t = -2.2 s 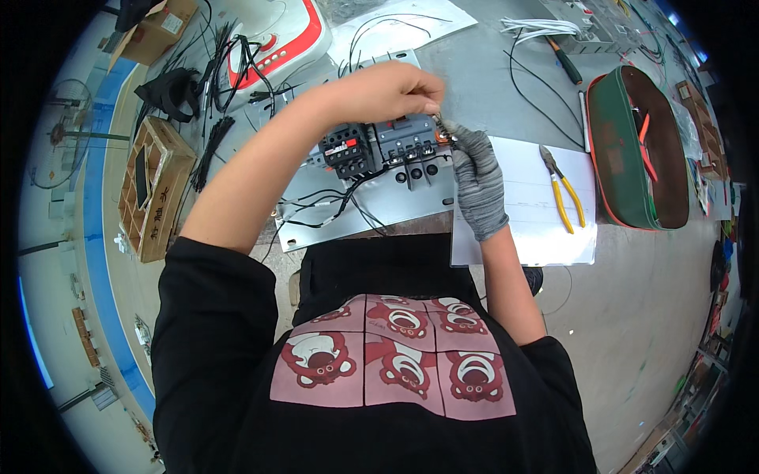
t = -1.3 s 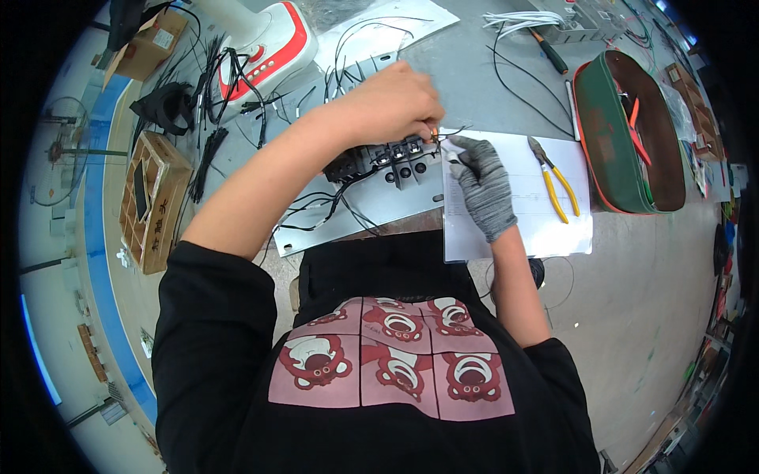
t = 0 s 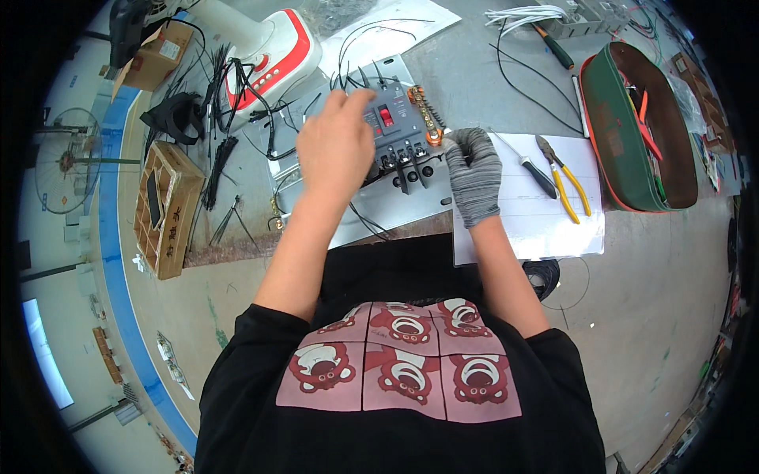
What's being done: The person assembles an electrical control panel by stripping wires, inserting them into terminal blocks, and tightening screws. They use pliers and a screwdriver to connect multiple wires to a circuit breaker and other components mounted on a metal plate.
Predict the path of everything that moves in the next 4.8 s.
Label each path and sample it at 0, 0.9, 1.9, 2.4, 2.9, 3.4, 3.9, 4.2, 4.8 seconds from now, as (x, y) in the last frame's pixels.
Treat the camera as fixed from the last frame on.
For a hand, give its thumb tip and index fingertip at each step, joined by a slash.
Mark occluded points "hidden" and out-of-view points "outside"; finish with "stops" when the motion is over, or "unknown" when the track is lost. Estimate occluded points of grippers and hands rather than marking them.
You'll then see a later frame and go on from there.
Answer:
thin black wire with white sleeve: (436, 120) (440, 119) (441, 123) (441, 97) (434, 108) (441, 102) (422, 112) (430, 115) (438, 130)
left hand: (360, 123)/(369, 105) (415, 108)/(423, 100) (407, 97)/(423, 91) (421, 120)/(425, 117) (411, 112)/(416, 102) (433, 135)/(433, 126) (427, 165)/(445, 149) (390, 124)/(402, 112) (426, 135)/(435, 121)
right hand: (444, 143)/(446, 138) (457, 135)/(457, 131) (453, 150)/(456, 144) (456, 109)/(455, 89) (455, 105)/(458, 97) (452, 100)/(458, 92) (454, 112)/(457, 104) (454, 118)/(457, 110) (444, 126)/(444, 117)

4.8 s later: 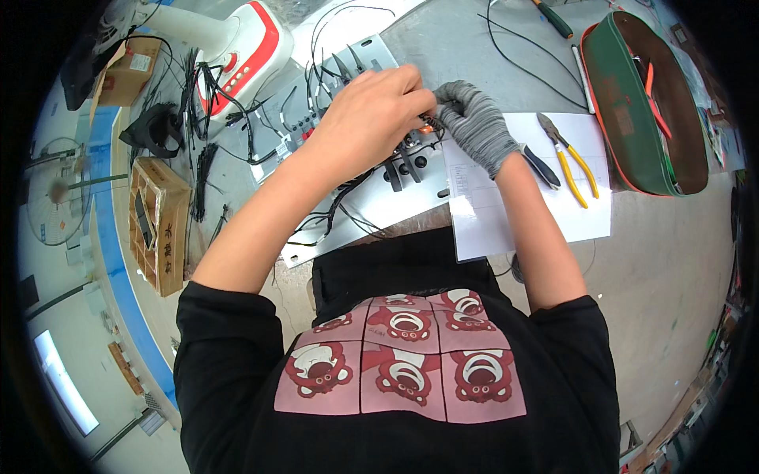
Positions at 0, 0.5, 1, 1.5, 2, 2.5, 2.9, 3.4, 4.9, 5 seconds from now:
thin black wire with white sleeve: (429, 115) (420, 108) (415, 109) (445, 86) (435, 87) (432, 103) (415, 95) (429, 106) (435, 117) (436, 119)
left hand: (416, 124)/(424, 108) (385, 113)/(404, 98) (397, 112)/(407, 98) (427, 92)/(433, 85) (415, 92)/(423, 87) (418, 91)/(419, 78) (360, 100)/(376, 85) (416, 105)/(409, 99) (384, 118)/(392, 110) (389, 119)/(395, 111)
right hand: (435, 109)/(435, 98) (429, 110)/(431, 99) (429, 111)/(432, 101) (452, 76)/(447, 81) (451, 89)/(451, 88) (446, 99)/(448, 94) (449, 94)/(454, 90) (435, 104)/(441, 96) (574, 158)/(573, 144) (562, 154)/(560, 139)

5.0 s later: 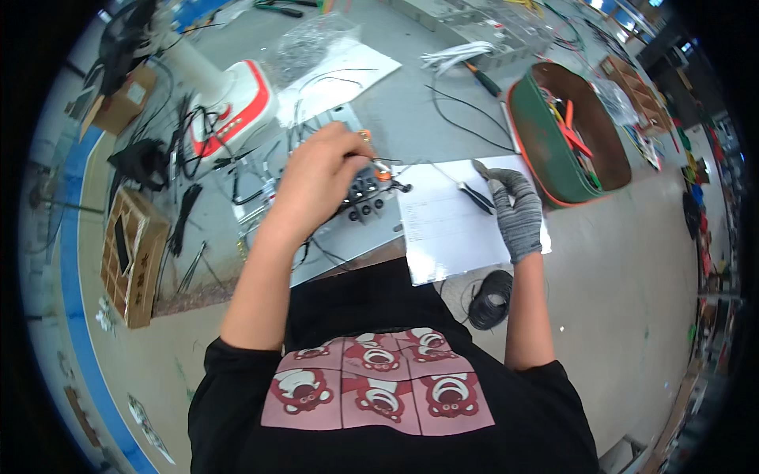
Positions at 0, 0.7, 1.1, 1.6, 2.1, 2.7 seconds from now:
yellow-handled pliers: (490, 179) (501, 190) stops
thin black wire with white sleeve: (390, 161) (377, 113) (387, 148) (387, 148) (387, 148) hidden
left hand: (357, 160)/(362, 155) (320, 139)/(316, 126) (223, 299)/(222, 294) (277, 290)/(274, 287) (249, 352)/(237, 350) (261, 334)/(252, 329)
right hand: (492, 185)/(489, 174) (403, 128)/(404, 119) (440, 252)/(437, 253) (365, 299)/(359, 295) (337, 317)/(334, 316) (241, 334)/(243, 334)

